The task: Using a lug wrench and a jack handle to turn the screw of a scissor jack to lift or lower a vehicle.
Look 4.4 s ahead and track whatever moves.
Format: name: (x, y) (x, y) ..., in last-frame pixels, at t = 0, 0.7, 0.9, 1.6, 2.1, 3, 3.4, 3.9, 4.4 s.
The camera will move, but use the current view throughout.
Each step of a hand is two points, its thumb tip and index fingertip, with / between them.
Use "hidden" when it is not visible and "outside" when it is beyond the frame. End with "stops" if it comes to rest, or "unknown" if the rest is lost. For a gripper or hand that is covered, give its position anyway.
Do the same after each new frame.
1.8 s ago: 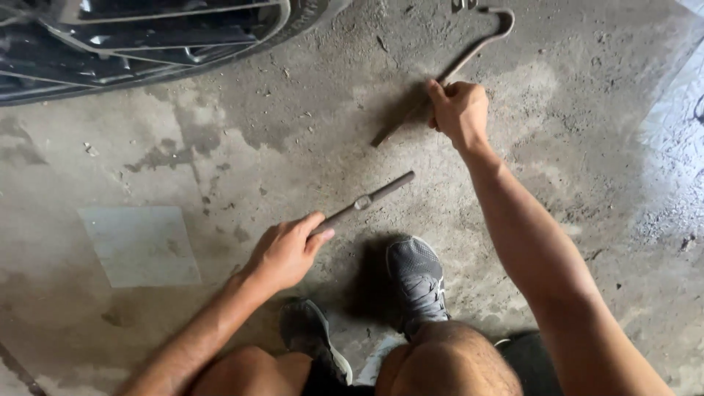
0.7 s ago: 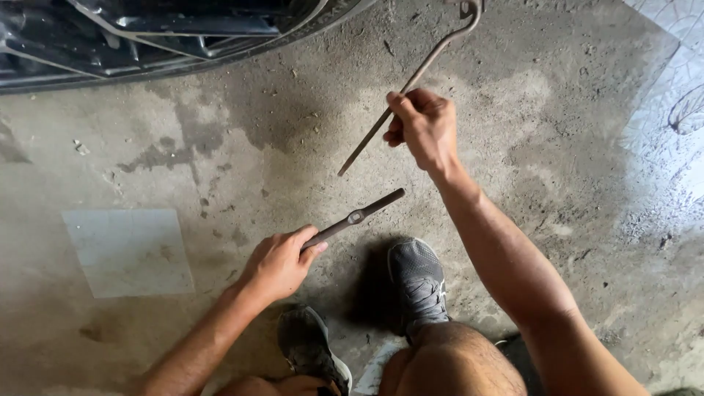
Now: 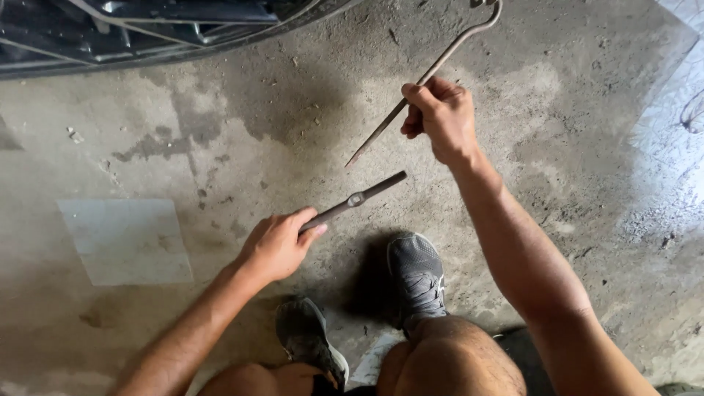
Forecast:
L-shaped metal lug wrench: (337, 209) (334, 173) (322, 167) (331, 173) (323, 180) (300, 219) (299, 215) (323, 176) (328, 179)
hooked jack handle rod: (425, 79) (427, 90) (426, 92) (415, 84) (409, 81) (427, 69) (422, 76) (428, 64) (431, 56)
left hand: (321, 230)/(312, 232) (317, 195)/(314, 214) (305, 196)/(310, 206) (340, 210)/(327, 212) (344, 218)/(337, 216) (319, 247)/(313, 250) (315, 243)/(310, 245) (325, 217)/(317, 219) (316, 230)/(304, 230)
right hand: (408, 87)/(408, 101) (412, 107)/(407, 106) (413, 108)/(410, 109) (400, 100)/(400, 99) (362, 114)/(359, 117) (390, 83)/(382, 105) (366, 126)/(369, 129) (366, 117)/(370, 117) (360, 124)/(367, 128)

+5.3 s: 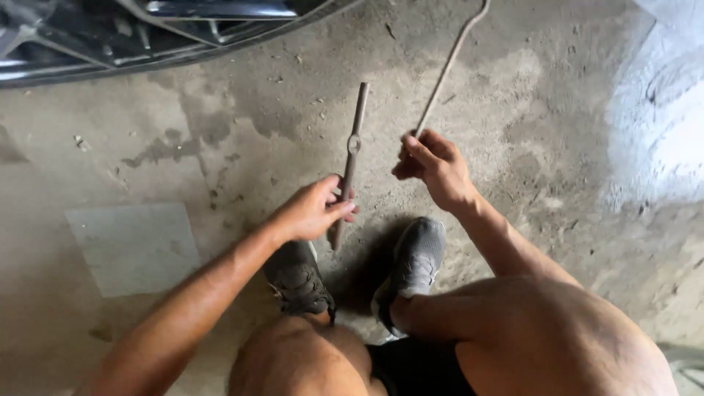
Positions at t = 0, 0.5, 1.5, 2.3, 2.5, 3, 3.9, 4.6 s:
L-shaped metal lug wrench: (350, 167) (335, 181) (526, 179) (530, 167) (538, 159) (506, 159) (542, 198) (528, 181)
hooked jack handle rod: (442, 77) (507, 78) (491, 88) (477, 92) (481, 92) (495, 86) (514, 85) (520, 89)
left hand: (355, 205)/(350, 200) (344, 216)/(339, 214) (499, 212)/(489, 208) (516, 195)/(502, 184) (530, 188)/(507, 181) (508, 150)/(491, 156) (541, 116)/(520, 125) (539, 118)/(527, 124)
right hand: (410, 139)/(404, 143) (528, 140)/(516, 143) (495, 161)/(490, 168) (493, 167)/(481, 172) (496, 168)/(484, 174) (514, 162)/(499, 168) (541, 209)/(521, 201) (521, 188)/(513, 188)

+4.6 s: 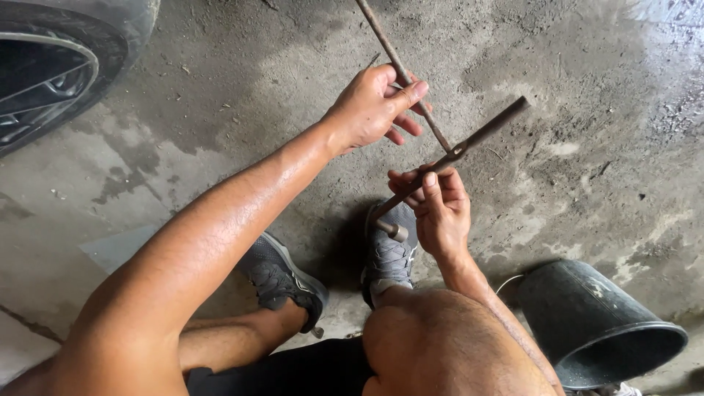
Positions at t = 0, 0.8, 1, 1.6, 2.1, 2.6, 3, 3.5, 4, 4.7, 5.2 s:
L-shaped metal lug wrench: (440, 165) (427, 169) (415, 156) (388, 180) (355, 187) (347, 200) (348, 209) (351, 187) (407, 162) (434, 175) (298, 179)
hooked jack handle rod: (393, 55) (392, 59) (388, 55) (381, 57) (358, 73) (346, 80) (308, 80) (265, 71) (299, 74) (295, 69) (282, 74)
left hand: (426, 88)/(418, 96) (425, 89)/(419, 96) (424, 90)/(417, 97) (385, 137)/(362, 168) (325, 223)/(315, 238) (316, 248)/(314, 254) (326, 229)/(324, 239) (324, 247)/(320, 238) (314, 191)/(298, 167) (396, 194)/(376, 154) (368, 241)/(342, 142)
right hand: (430, 177)/(424, 177) (421, 178)/(413, 177) (411, 164)/(403, 157) (413, 158)/(395, 160) (390, 159)/(375, 160) (348, 189)/(378, 142) (342, 166)/(345, 150) (347, 154)/(333, 134) (390, 152)/(351, 129) (393, 162)/(390, 159) (383, 193)/(393, 160)

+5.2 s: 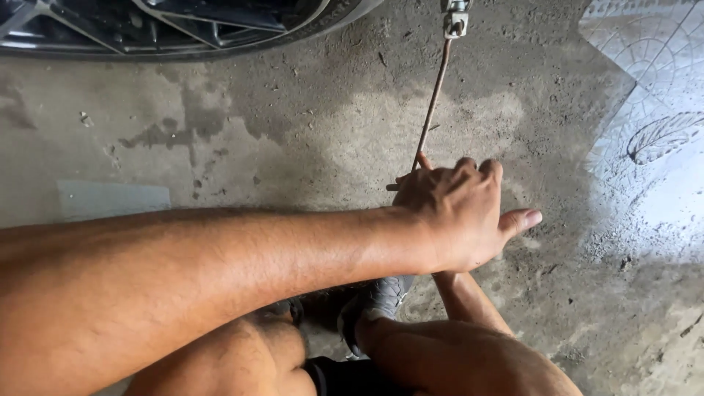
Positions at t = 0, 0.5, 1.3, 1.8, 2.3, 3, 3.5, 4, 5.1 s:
L-shaped metal lug wrench: (398, 187) (432, 211) (432, 194) (431, 190) (437, 201) (516, 211) (473, 200) (428, 195) (497, 223)
hooked jack handle rod: (431, 110) (449, 120) (480, 124) (463, 113) (459, 117) (454, 126) (452, 133) (425, 126) (412, 116)
scissor jack with screw eye: (455, 18) (466, 15) (468, 9) (465, 14) (463, 15) (460, 31) (454, 35) (455, 16) hidden
left hand: (541, 215)/(495, 161) (455, 213)/(442, 199) (371, 199)/(360, 209) (362, 199)/(357, 213) (384, 232)/(377, 239) (396, 142)/(388, 156) (429, 196)/(424, 212) (398, 198)/(383, 211) (386, 147)/(376, 157)
right hand: (437, 227)/(449, 205) (416, 208)/(448, 168) (491, 205)/(495, 200) (453, 177)/(474, 135) (444, 185)/(418, 154) (439, 205)/(462, 203) (525, 215)/(515, 214) (553, 200)/(544, 173) (551, 233)/(552, 244)

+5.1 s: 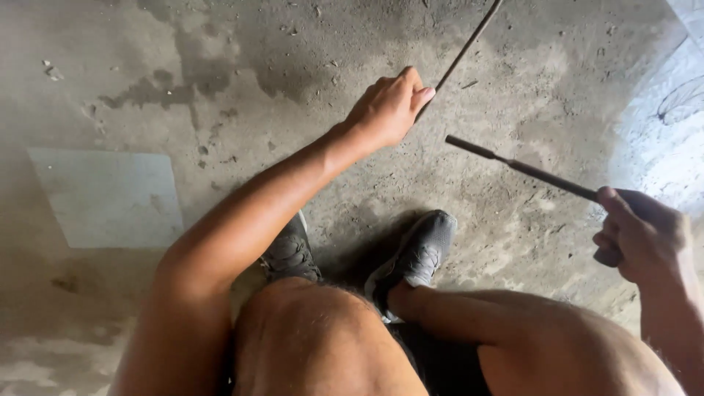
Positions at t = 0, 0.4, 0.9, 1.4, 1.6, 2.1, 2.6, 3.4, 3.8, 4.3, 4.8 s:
L-shaped metal lug wrench: (541, 176) (483, 183) (473, 184) (471, 184) (470, 182) (468, 182) (470, 172) (487, 158) (523, 159) (557, 141) (517, 123)
hooked jack handle rod: (464, 51) (455, 66) (485, 90) (480, 91) (481, 93) (481, 96) (480, 94) (475, 87) (498, 79) (493, 75) (486, 63)
left hand: (428, 90)/(414, 102) (434, 112)/(423, 112) (473, 134)/(465, 138) (470, 134)/(461, 137) (471, 134)/(462, 137) (473, 132)/(463, 137) (470, 132)/(462, 136) (463, 123)/(441, 131) (456, 112)/(427, 136) (440, 106)/(438, 120) (423, 94)/(411, 124)
right hand: (604, 187)/(601, 198) (536, 191)/(533, 198) (522, 192)/(517, 198) (526, 189)/(523, 198) (526, 187)/(519, 194) (517, 186)/(513, 194) (518, 180)/(518, 190) (546, 169)/(533, 168) (607, 171)/(590, 168) (699, 167)/(639, 130) (568, 135)/(589, 113)

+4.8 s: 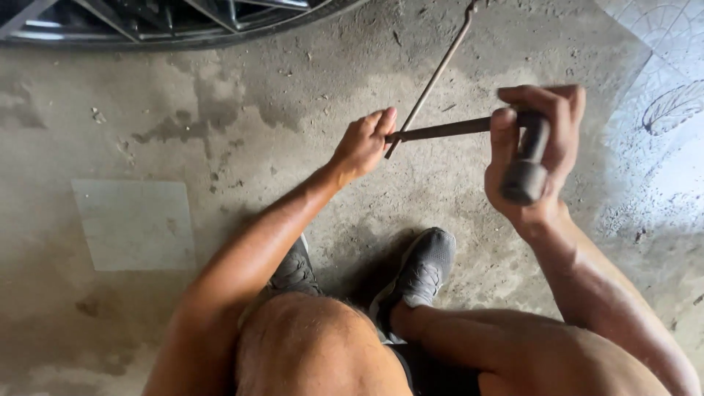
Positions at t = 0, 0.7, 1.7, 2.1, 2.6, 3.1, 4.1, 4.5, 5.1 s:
L-shaped metal lug wrench: (468, 126) (382, 129) (409, 131) (410, 137) (447, 134) (397, 127) (392, 124) (384, 144) (387, 137)
hooked jack handle rod: (433, 79) (474, 75) (454, 79) (455, 87) (497, 77) (455, 66) (451, 59) (437, 77) (442, 56)
left hand: (394, 114)/(389, 142) (383, 80)/(384, 123) (413, 127)/(401, 154) (412, 123)/(402, 153) (360, 135)/(363, 158) (341, 139)/(346, 161) (355, 160)/(347, 169) (340, 161)/(332, 170) (376, 185)/(371, 193)
right hand: (491, 122)/(505, 103) (382, 138)/(378, 131) (439, 139)/(442, 127) (422, 145)/(409, 159) (532, 146)/(516, 137) (436, 110)/(438, 106) outside outside (416, 108)/(424, 52)

